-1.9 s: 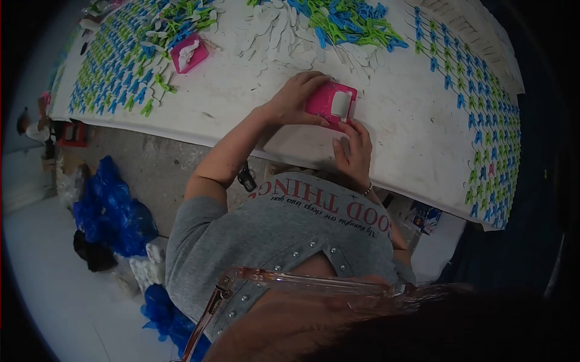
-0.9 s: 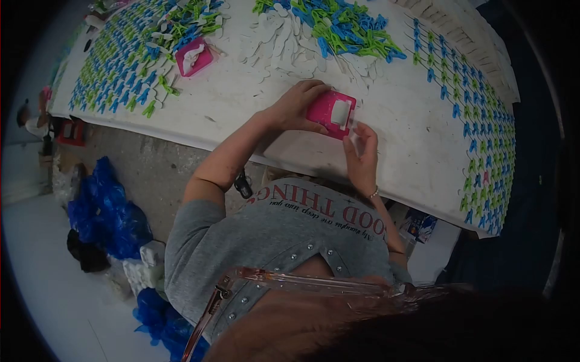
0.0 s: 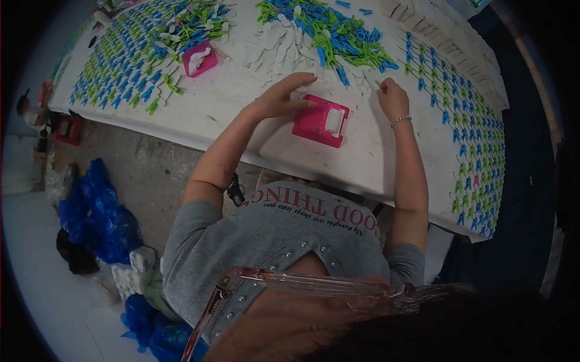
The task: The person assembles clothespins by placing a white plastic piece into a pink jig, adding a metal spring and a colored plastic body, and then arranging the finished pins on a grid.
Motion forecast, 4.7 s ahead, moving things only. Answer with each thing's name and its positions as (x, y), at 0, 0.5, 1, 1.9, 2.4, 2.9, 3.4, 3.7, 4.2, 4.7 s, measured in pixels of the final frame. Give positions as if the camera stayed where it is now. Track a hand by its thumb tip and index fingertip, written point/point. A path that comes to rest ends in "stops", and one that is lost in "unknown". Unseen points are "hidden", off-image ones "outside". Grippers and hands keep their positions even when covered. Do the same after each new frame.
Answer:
white curved strip: (376, 86) (338, 102) (331, 107) (340, 120) (352, 111) (335, 107) (340, 121) (347, 119) (322, 92) (316, 95)
blue clothespin: (343, 76) (343, 76) (343, 76) (343, 76) (343, 76) (343, 76) (343, 76) (343, 76) (343, 75) (353, 82)
left hand: (309, 106)/(316, 77) (331, 94)/(338, 86) (326, 100)/(328, 95) (321, 113)/(323, 109) (336, 119)/(334, 115) (328, 107)/(334, 94) (322, 118)/(326, 107) (330, 120)/(336, 110) (325, 108)/(325, 93) (314, 110)/(314, 94)
right hand: (379, 90)/(382, 88) (348, 114)/(349, 108) (342, 118)/(343, 114) (351, 128)/(350, 121) (351, 112)/(357, 97) (336, 118)/(340, 105) (349, 127)/(349, 114) (359, 124)/(360, 110) (349, 78)/(350, 67) (361, 82)/(360, 81)

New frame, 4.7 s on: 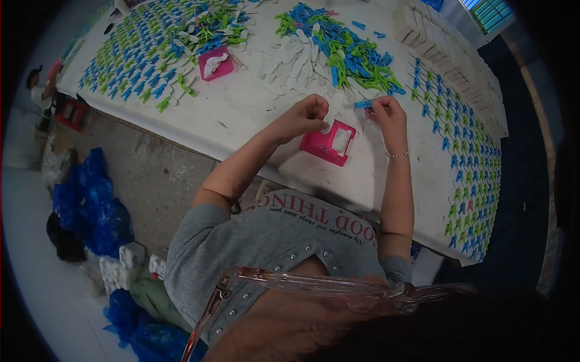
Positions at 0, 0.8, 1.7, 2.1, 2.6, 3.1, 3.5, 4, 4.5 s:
white curved strip: (329, 114) (352, 129) (450, 171) stops
blue clothespin: (364, 105) (360, 137) (451, 177) stops
white curved strip: hidden hidden (296, 76) (305, 84) (305, 82) (305, 83) (305, 83) (302, 79) (344, 115)
left hand: (326, 128)/(327, 112) (342, 145)/(347, 126) (292, 88)/(290, 81) (288, 86)/(285, 84) (289, 85)/(286, 83) (290, 83)/(287, 83) (289, 84)/(286, 82) (287, 81)/(285, 80) (332, 95)/(332, 93)
right hand: (371, 106)/(371, 104) (366, 148)/(374, 139) (453, 179)/(450, 179) (454, 180)/(449, 182) (463, 179)/(461, 179) (457, 179)/(458, 180) (443, 179)/(443, 182) (444, 179)/(443, 181) (387, 143)/(389, 136)

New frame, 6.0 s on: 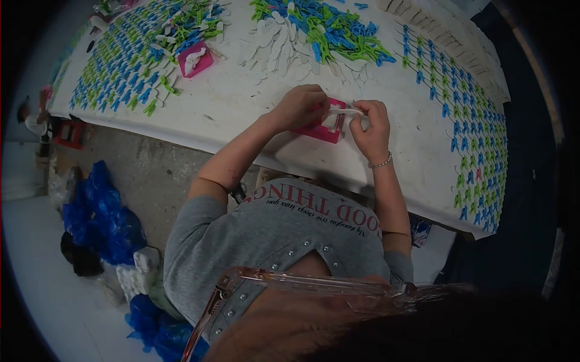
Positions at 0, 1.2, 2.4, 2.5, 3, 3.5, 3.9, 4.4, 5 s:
white curved strip: (345, 110) (333, 112) (296, 85) (302, 88) (331, 101) (427, 107) (448, 125) (444, 120) (444, 120)
green clothespin: hidden hidden (332, 54) (339, 72) (342, 111) (425, 113) (446, 129) stops
white curved strip: hidden hidden hidden hidden hidden hidden (278, 52) (272, 51) (300, 57)
left hand: (324, 113)/(323, 107) (317, 112)/(320, 102) (301, 101)/(294, 86) (305, 104)/(301, 88) (324, 120)/(325, 101) (290, 71)/(283, 55) (277, 68)/(273, 56) (267, 68)/(267, 62) (277, 51)/(277, 48)
right hand: (358, 115)/(356, 105) (346, 123)/(346, 109) (335, 66)/(342, 54) (346, 85)/(350, 71) (349, 121)/(358, 112) (428, 119)/(418, 123) (449, 130)/(442, 130) (447, 121)/(438, 127) (355, 83)/(357, 76)

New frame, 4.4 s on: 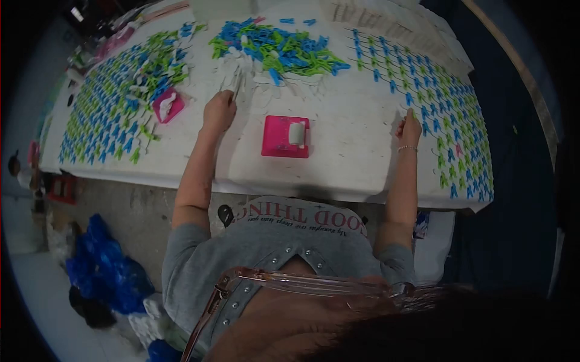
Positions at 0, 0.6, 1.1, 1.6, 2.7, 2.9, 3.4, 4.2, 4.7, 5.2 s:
white curved strip: (234, 85) (248, 88) (261, 119) (265, 126) (264, 122) (258, 124) (270, 131) (226, 115) (238, 116) (273, 123)
blue clothespin: (275, 77) (275, 77) (275, 77) (275, 77) (275, 77) (275, 77) (275, 77) (271, 76) (276, 100) (284, 133)
left hand: (233, 102)/(231, 96) (235, 86)/(234, 82) (276, 108)/(278, 106) (271, 126)/(274, 121) (286, 126)/(287, 113) (280, 123)/(283, 110) (286, 135)/(287, 124) (254, 124)/(254, 107) (261, 132)/(261, 112) (285, 146)/(285, 120)
right hand: (411, 108)/(403, 117) (308, 97)/(308, 91) (303, 125)/(301, 121) (304, 133)/(301, 127) (296, 132)/(298, 116) (298, 133)/(296, 118) (315, 135)/(309, 121) (276, 86)/(284, 86) (303, 108)/(310, 102) (309, 145)/(316, 132)

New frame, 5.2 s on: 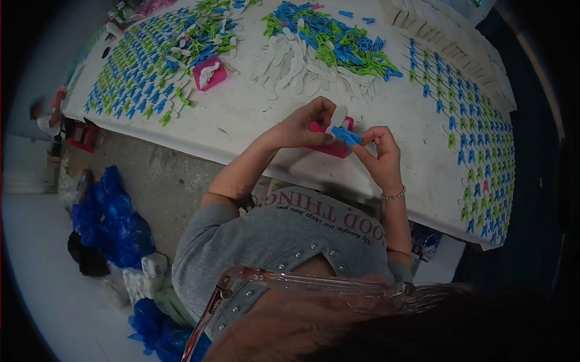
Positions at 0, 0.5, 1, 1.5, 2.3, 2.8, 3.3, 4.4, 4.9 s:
white curved strip: (336, 122) (382, 120) (439, 118) stops
blue clothespin: (345, 136) (385, 125) (441, 122) stops
white curved strip: hidden hidden (305, 76) (304, 75) (331, 119) (332, 125) (350, 124) (336, 128) (336, 116)
left hand: (329, 143)/(334, 116) (326, 117)/(335, 81) (294, 84)/(293, 74) (297, 80)/(295, 72) (324, 110)/(327, 104) (319, 122)/(323, 118) (335, 129)/(334, 124) (327, 128)/(329, 118) (346, 132)/(347, 119)
right hand: (354, 147)/(363, 136) (395, 135)/(393, 132) (442, 127)/(442, 127) (431, 115)/(434, 113) (346, 128)/(346, 122) (353, 134)/(352, 128) (364, 126)/(364, 114) (354, 138)/(353, 124) (360, 123)/(358, 103)

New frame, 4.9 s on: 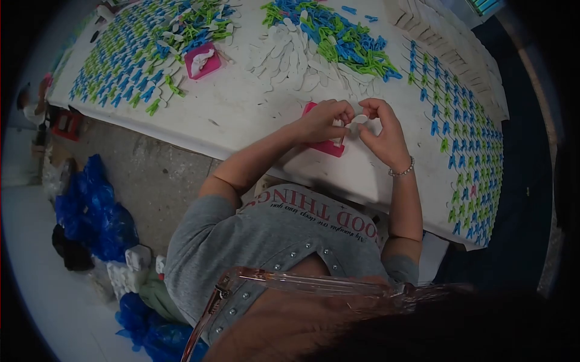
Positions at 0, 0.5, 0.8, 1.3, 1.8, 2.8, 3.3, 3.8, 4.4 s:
white curved strip: (356, 124) (308, 100) (311, 105) (343, 121) (424, 104) stops
blue clothespin: hidden hidden (350, 84) (354, 133) (425, 111) stops
white curved strip: hidden hidden hidden hidden (296, 69) (287, 64) (338, 110) (331, 118) (345, 129)
left hand: (346, 131)/(348, 119) (313, 113)/(306, 98) (314, 119)/(311, 101) (329, 134)/(332, 115) (297, 85)/(294, 70) (280, 65)/(281, 64) (327, 97)/(329, 93) (316, 106)/(320, 104) (321, 122)/(324, 119)
right hand: (362, 125)/(363, 104) (356, 55)/(361, 61) (364, 95)/(370, 92) (357, 137)/(366, 131) (421, 111)/(415, 112) (422, 107)/(417, 109) (351, 122)/(349, 114) (341, 127)/(339, 120) (357, 136)/(355, 127)

